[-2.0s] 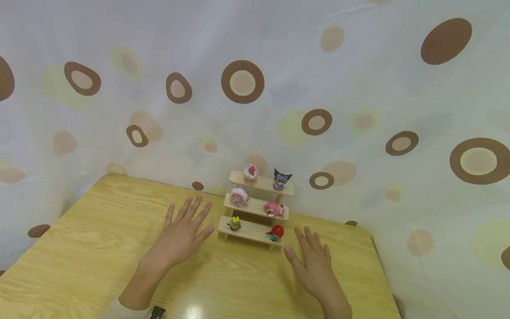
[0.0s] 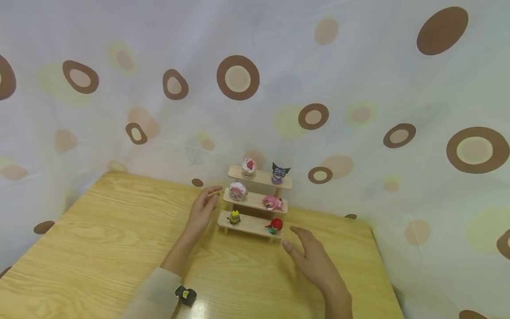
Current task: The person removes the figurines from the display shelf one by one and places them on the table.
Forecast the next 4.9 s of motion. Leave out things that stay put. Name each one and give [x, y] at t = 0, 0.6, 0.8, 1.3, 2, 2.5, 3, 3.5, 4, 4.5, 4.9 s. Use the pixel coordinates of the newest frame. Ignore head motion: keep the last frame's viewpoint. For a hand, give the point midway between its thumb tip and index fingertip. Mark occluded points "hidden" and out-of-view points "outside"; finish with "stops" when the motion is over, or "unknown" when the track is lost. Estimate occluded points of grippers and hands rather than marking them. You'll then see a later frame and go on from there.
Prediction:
red-haired mermaid figurine: [275, 226] [275, 226] [275, 226] [275, 226] [275, 226] [275, 226] [275, 226] [275, 226] [275, 227] [257, 233] [236, 249]
left hand: [227, 190] [234, 191] [235, 193] [235, 199] stops
right hand: [291, 230] [290, 231] [289, 232] [286, 233] [285, 234] [283, 232] [285, 226] [282, 220] [279, 223] [262, 229] [242, 245]

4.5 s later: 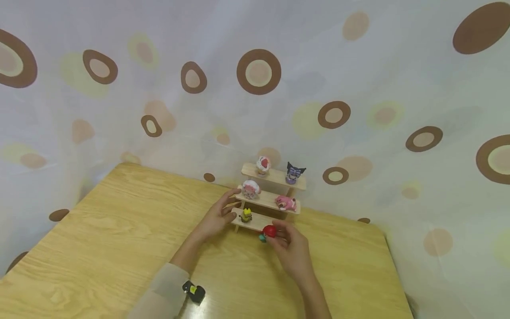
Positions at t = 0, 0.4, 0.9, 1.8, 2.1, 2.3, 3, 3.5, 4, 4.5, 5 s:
red-haired mermaid figurine: [269, 232] [247, 248] [223, 273] [226, 276] [227, 270] [227, 273] stops
right hand: [274, 228] [253, 244] [240, 262] [227, 269] [231, 269] [231, 271] [228, 270] [241, 249] [262, 227] [260, 216] [258, 216]

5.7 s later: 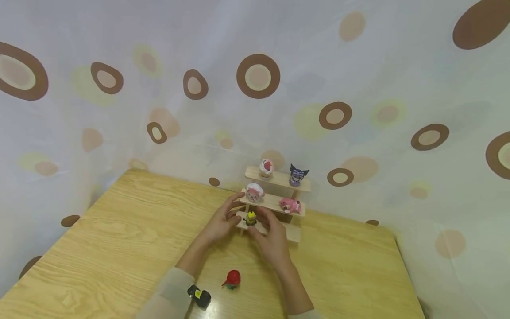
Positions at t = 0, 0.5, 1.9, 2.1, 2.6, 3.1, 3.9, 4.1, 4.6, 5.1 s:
small yellow figurine: [251, 218] [250, 218] [259, 230] [261, 232] [262, 244] [257, 256] [255, 262] stops
right hand: [259, 215] [255, 215] [261, 229] [264, 231] [265, 240] [260, 253] [258, 261] [256, 261] [256, 259] [264, 248]

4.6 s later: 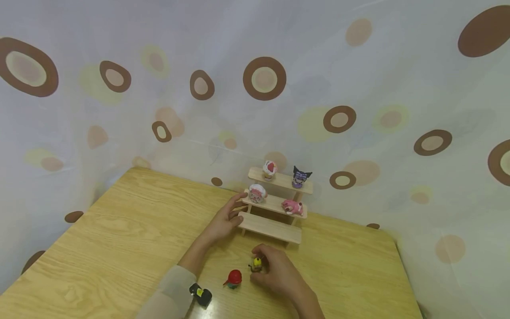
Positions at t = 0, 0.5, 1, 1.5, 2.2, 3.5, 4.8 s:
pink bear figurine: [292, 206] [292, 206] [292, 206] [292, 206] [292, 206] [291, 209] [295, 224]
right hand: [257, 260] [266, 249] [296, 230] [309, 218] [308, 212] [299, 211] [303, 224]

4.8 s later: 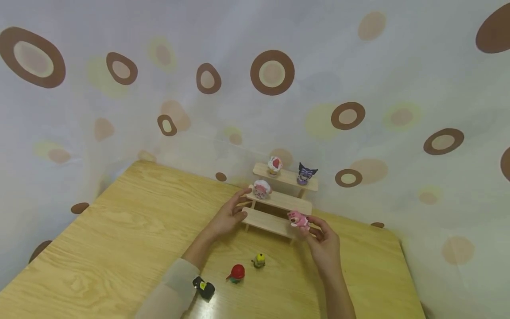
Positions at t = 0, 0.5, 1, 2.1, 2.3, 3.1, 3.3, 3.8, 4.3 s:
pink bear figurine: [299, 221] [300, 232] [294, 242] [290, 267] [288, 269] stops
right hand: [307, 221] [308, 230] [303, 241] [299, 263] [298, 268] [297, 259] [297, 249] [294, 225] [284, 206]

